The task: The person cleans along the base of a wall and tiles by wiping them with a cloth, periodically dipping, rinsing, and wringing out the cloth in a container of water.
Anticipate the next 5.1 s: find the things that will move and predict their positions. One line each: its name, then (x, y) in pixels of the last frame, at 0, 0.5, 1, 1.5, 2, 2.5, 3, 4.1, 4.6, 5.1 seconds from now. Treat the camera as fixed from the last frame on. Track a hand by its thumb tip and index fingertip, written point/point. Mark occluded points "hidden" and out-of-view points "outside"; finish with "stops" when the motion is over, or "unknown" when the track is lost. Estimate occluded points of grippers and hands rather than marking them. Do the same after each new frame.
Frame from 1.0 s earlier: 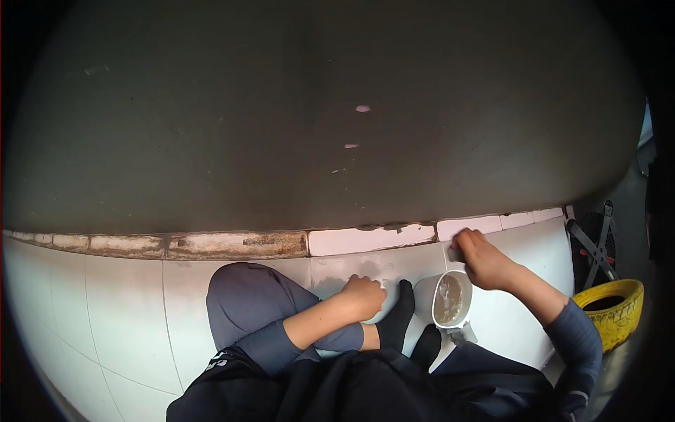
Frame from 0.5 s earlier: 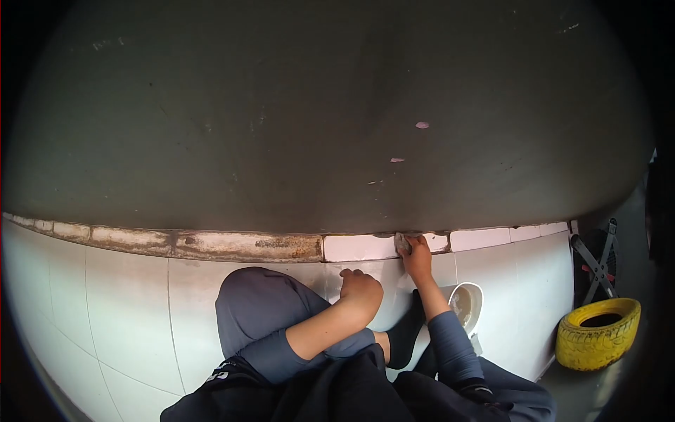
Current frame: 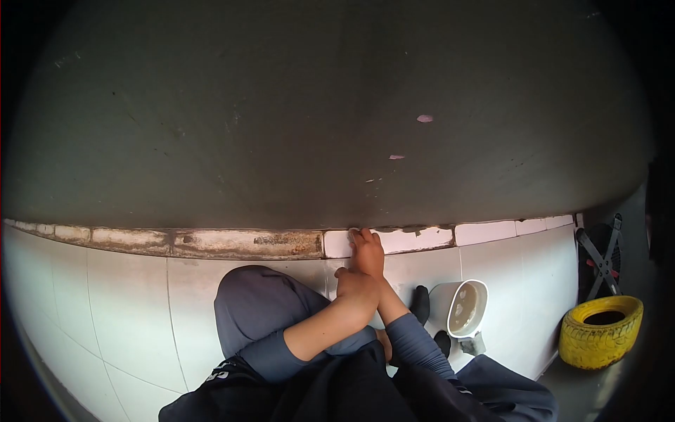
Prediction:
small wet gray cloth: (353, 237) (329, 248) (393, 242) (423, 238) (445, 236) (449, 234) (442, 235) (334, 239) (469, 286) (450, 298)
left hand: (361, 293)/(359, 288) (353, 283)/(352, 278) (388, 294)/(390, 288) (397, 305)/(399, 301) unknown
right hand: (355, 245)/(353, 229) (335, 258)/(329, 247) (402, 249)/(393, 251) (430, 244)/(427, 245) (450, 240)/(448, 238) (459, 235)/(452, 233) (451, 241)/(446, 242) (346, 246)/(339, 240) (479, 277)/(480, 268) (455, 297)/(457, 291)

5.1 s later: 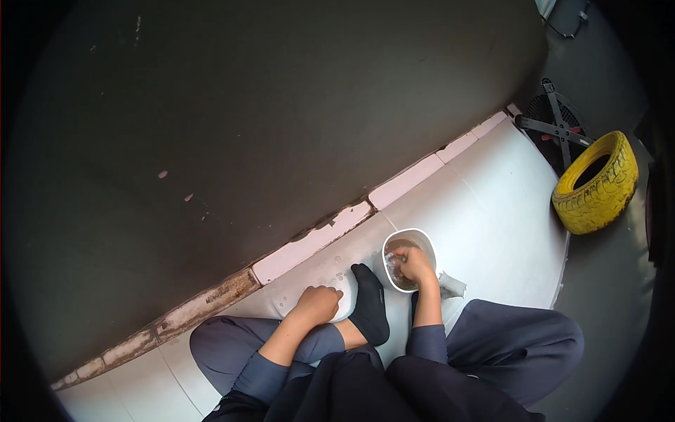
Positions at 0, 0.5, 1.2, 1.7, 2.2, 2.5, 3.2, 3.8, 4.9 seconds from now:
small wet gray cloth: (397, 260) (398, 252) (400, 259) (402, 250) (408, 243) (411, 242) (410, 258) (418, 260) (418, 260)
light gray-green cloth: (451, 286) (451, 286) (451, 286) (451, 286) (451, 286) (451, 286) (451, 286) (448, 286) (467, 244)
left hand: (333, 300)/(334, 298) (339, 299)/(343, 295) (338, 299)/(343, 294) (338, 299)/(342, 294) (339, 299)/(343, 294) (340, 300)/(344, 295) (343, 300)/(348, 295) (359, 298)/(370, 289) (371, 292)/(381, 283)
right hand: (393, 257)/(393, 251) (403, 240)/(403, 245) (399, 265)/(395, 243) (398, 253)/(402, 252) (396, 245)/(404, 243) (403, 232)/(406, 240) (407, 249)/(423, 250) (452, 282)/(453, 274) (466, 242)/(464, 231)

